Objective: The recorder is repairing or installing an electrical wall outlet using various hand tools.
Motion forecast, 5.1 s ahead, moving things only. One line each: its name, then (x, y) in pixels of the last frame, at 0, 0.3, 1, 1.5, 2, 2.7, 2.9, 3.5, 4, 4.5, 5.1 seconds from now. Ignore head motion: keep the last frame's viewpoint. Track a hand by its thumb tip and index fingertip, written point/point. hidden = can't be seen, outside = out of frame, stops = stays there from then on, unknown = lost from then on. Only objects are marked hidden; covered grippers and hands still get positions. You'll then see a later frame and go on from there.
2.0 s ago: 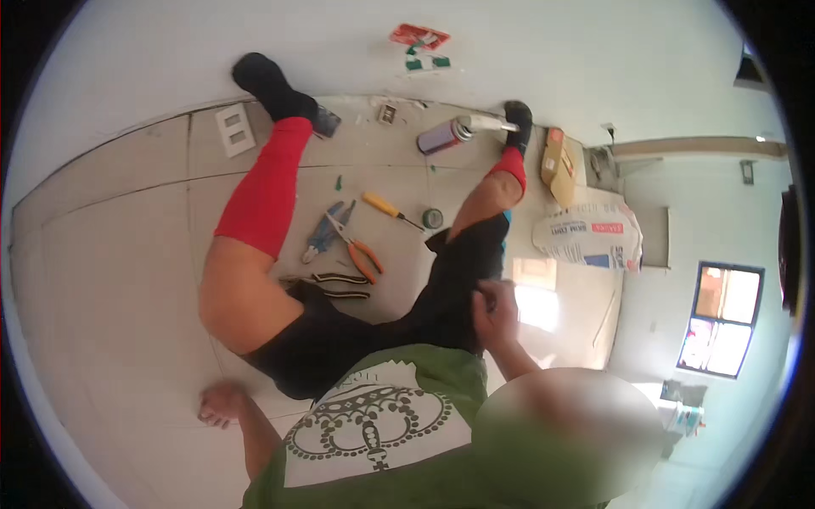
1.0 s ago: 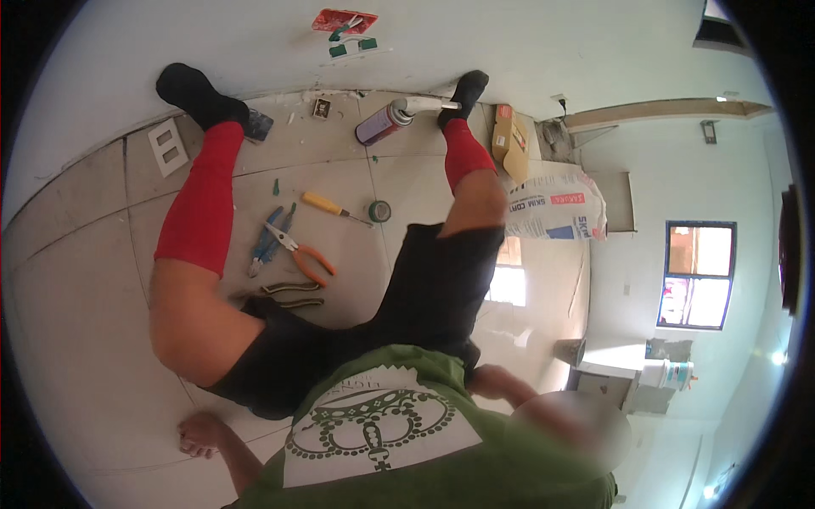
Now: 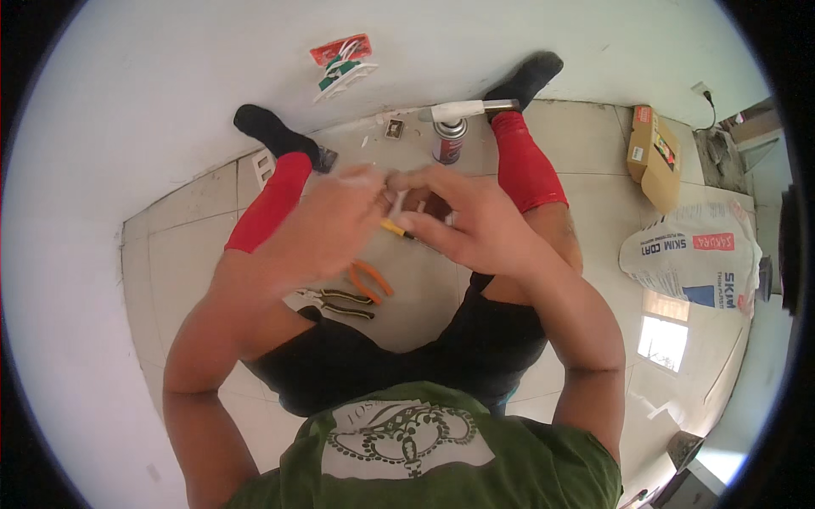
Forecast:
orange-handled long-nose pliers: (362, 274) (362, 274) (354, 265) (357, 264) (407, 250) (394, 249) (396, 252) (405, 255) (412, 246) (424, 236) (424, 241)
black and yellow combination pliers: (334, 300) (334, 300) (334, 300) (334, 300) (334, 300) (334, 300) (334, 300) (328, 300) (353, 295) (370, 259) (381, 260)
short black insulated copper wire: (390, 193) (380, 221) (262, 156) (259, 152) (328, 187) (367, 210) (370, 219) (372, 222) (382, 212) (405, 202) (399, 208)
left hand: (380, 189)/(383, 180) (371, 224)/(382, 204) (257, 169)/(269, 149) (253, 163)/(267, 151) (318, 193)/(335, 189) (356, 216)/(361, 215) (362, 227)/(362, 226) (346, 292)/(326, 306) (349, 321)/(357, 302) (357, 303)/(382, 264) (372, 303)/(391, 272)
right hand: (412, 218)/(402, 188) (386, 237)/(390, 220) (380, 292)/(382, 281) (364, 286)/(369, 267) (399, 269)/(394, 260) (400, 282)/(388, 260) (394, 283)/(392, 270) (399, 283)/(405, 274) (405, 273)/(413, 257) (412, 259)/(422, 245) (416, 263)/(422, 246)

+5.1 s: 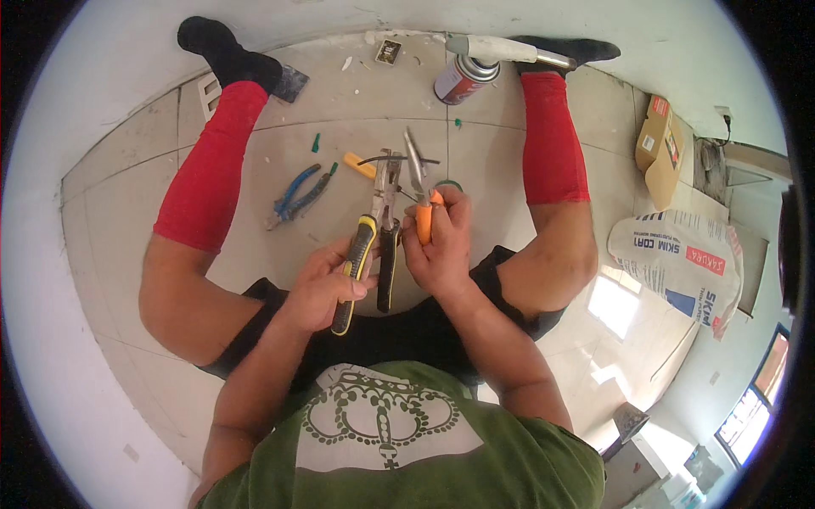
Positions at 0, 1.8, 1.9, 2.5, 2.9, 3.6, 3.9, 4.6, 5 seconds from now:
orange-handled long-nose pliers: (423, 201) (405, 213) (406, 215) (416, 218) (395, 204) (381, 208) (387, 209) (393, 217) (404, 215)
black and yellow combination pliers: (376, 232) (316, 207) (309, 202) (332, 218) (343, 230) (355, 242) (369, 222) (376, 230) (337, 236)
short black insulated copper wire: (399, 158) (311, 147) (301, 143) (340, 162) (348, 169) (354, 196) (374, 184) (377, 191) (357, 193)
left hand: (362, 288)/(382, 242) (334, 244)/(337, 210) (323, 237)/(327, 205) (337, 249)/(345, 228) (335, 256)/(350, 243) (364, 273)/(368, 258) (386, 245)/(381, 250) (394, 257)/(374, 246) (352, 276)/(345, 270)
right hand: (409, 227)/(420, 208) (391, 255)/(395, 218) (393, 257)/(398, 223) (401, 242)/(394, 235) (412, 248)/(404, 207) (400, 246)/(393, 210) (378, 264)/(390, 219) (384, 275)/(378, 252) (411, 270)/(394, 250)

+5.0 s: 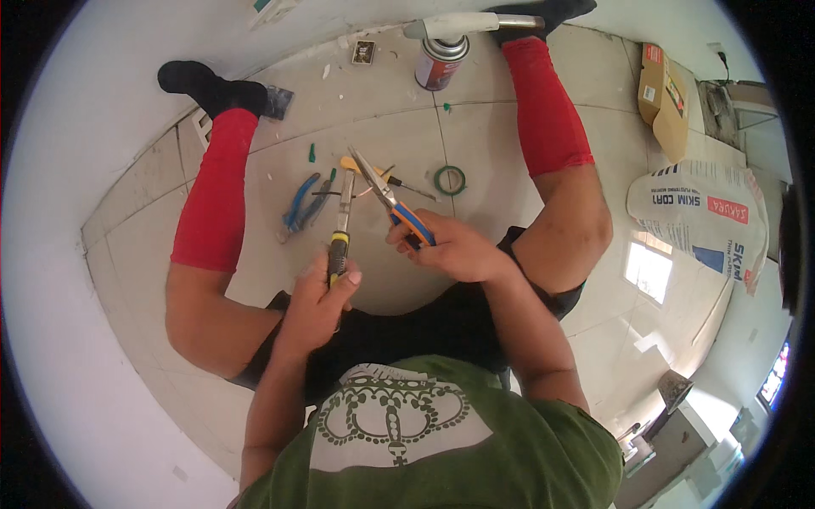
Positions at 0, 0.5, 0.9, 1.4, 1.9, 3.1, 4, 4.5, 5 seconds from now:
orange-handled long-nose pliers: (395, 209) (398, 220) (393, 234) (393, 234) (393, 234) (393, 234) (383, 233) (396, 214) (385, 199)
black and yellow combination pliers: (340, 239) (336, 238) (345, 262) (316, 258) (350, 242) (357, 252) (319, 226) (311, 236) (335, 239)
short black insulated copper wire: (353, 195) (350, 196) (361, 218) (340, 209) (377, 192) (369, 199) (320, 148) (305, 159) (334, 159)
left hand: (360, 276)/(354, 271) (349, 265)/(347, 269) (342, 294)/(347, 292) (322, 291)/(318, 273) (355, 278)/(360, 266) (361, 275)/(364, 276) (326, 245)/(337, 245) (317, 251)/(330, 242) (332, 253)/(344, 261)
right hand: (418, 262)/(400, 245) (406, 256)/(415, 226) (388, 255)/(400, 257) (378, 231)/(377, 208) (400, 211)/(394, 225) (388, 200)/(385, 197) (385, 248)/(398, 237) (400, 254)/(401, 240) (404, 235)/(398, 206)

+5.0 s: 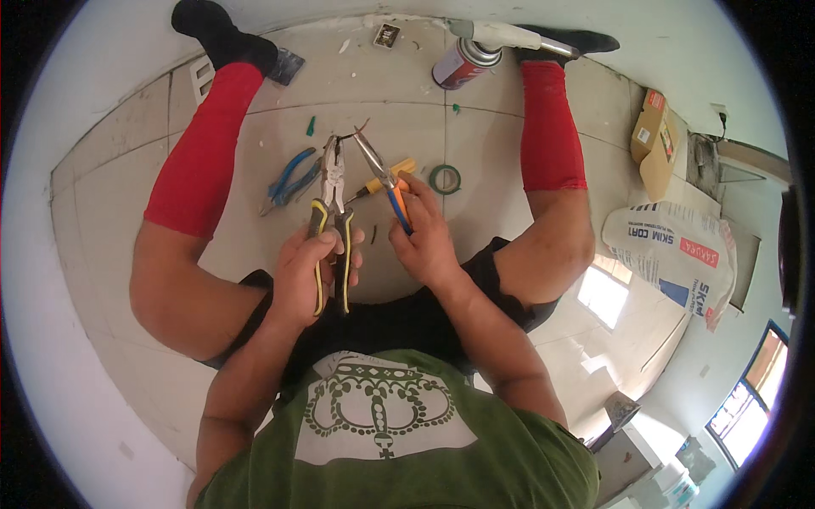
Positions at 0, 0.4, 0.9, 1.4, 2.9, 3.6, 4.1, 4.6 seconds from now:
orange-handled long-nose pliers: (390, 186) (380, 189) (384, 182) (380, 193) (366, 195) (366, 201) (382, 201) (389, 211)
black and yellow combination pliers: (331, 219) (334, 223) (354, 231) (348, 224) (334, 218) (338, 218) (334, 221) (307, 211)
short black insulated copper wire: (346, 135) (348, 138) (372, 170) (373, 161) (346, 164) (360, 173) (361, 172) (330, 162)
left hand: (326, 233)/(336, 244) (328, 239)/(338, 244) (353, 254)/(364, 250) (363, 247)/(351, 249) (337, 222)/(353, 237) (375, 239)/(355, 237) (364, 246)/(350, 237) (328, 234)/(324, 230)
right hand: (395, 225)/(395, 196) (391, 230)/(389, 194) (390, 224)/(391, 187) (376, 240)/(376, 221) (373, 235)/(373, 192) (366, 251)/(366, 222) (403, 255)/(389, 232) (407, 248)/(403, 217)

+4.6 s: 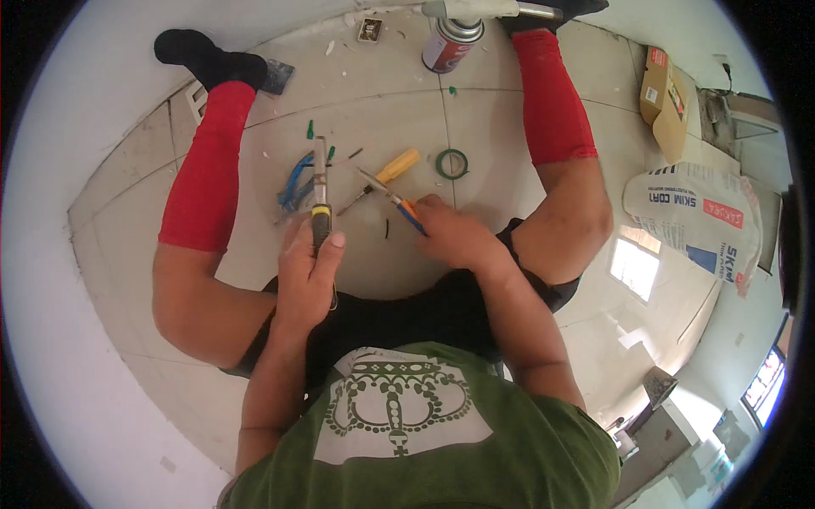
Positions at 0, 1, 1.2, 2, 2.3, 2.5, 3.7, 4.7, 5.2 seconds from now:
orange-handled long-nose pliers: (399, 204) (388, 223) stops
black and yellow combination pliers: (321, 214) (266, 214) (313, 199) (352, 184) (356, 176) stops
short black insulated copper wire: (327, 163) (325, 163) (324, 163) (402, 173) (403, 175) (403, 176) (392, 208) (373, 217) (376, 215)
left hand: (335, 234)/(331, 230) (294, 217)/(294, 222) (324, 219)/(314, 211) (344, 212)/(339, 205) unknown
right hand: (421, 238)/(413, 208) (402, 269)/(401, 270) (402, 226)/(399, 205) (410, 191)/(411, 194) (408, 191)/(406, 191) (410, 192)/(410, 189) (404, 197)/(398, 193) (376, 230)/(380, 225) (387, 218)/(385, 225)

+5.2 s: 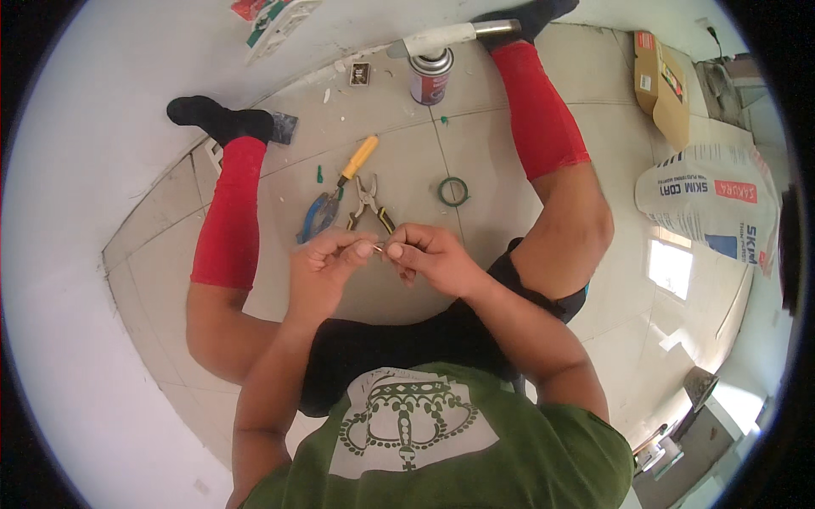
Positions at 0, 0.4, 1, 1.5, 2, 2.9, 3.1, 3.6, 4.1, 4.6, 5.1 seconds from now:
short black insulated copper wire: (379, 249) (386, 253) (367, 242) (395, 235) (388, 257) (374, 234) (349, 224) (336, 229) (342, 229) (370, 228) (334, 236)
left hand: (366, 247)/(368, 242) (375, 251)/(377, 248) (350, 231)/(351, 233) (372, 247)/(372, 250) (381, 250)/(376, 245) (359, 231)/(361, 226) (322, 217)/(327, 212) (318, 220)/(320, 206) (336, 228)/(339, 211) (359, 240)/(361, 237) (355, 235)/(354, 229)
right hand: (389, 252)/(390, 258) (391, 257)/(392, 263) (387, 250)/(376, 253) (402, 223)/(400, 227) (385, 237)/(387, 240) (385, 247)/(387, 256) (392, 244)/(399, 238) (400, 252)/(415, 231) (395, 248)/(415, 236) (386, 219)/(384, 219) (392, 222)/(404, 217)

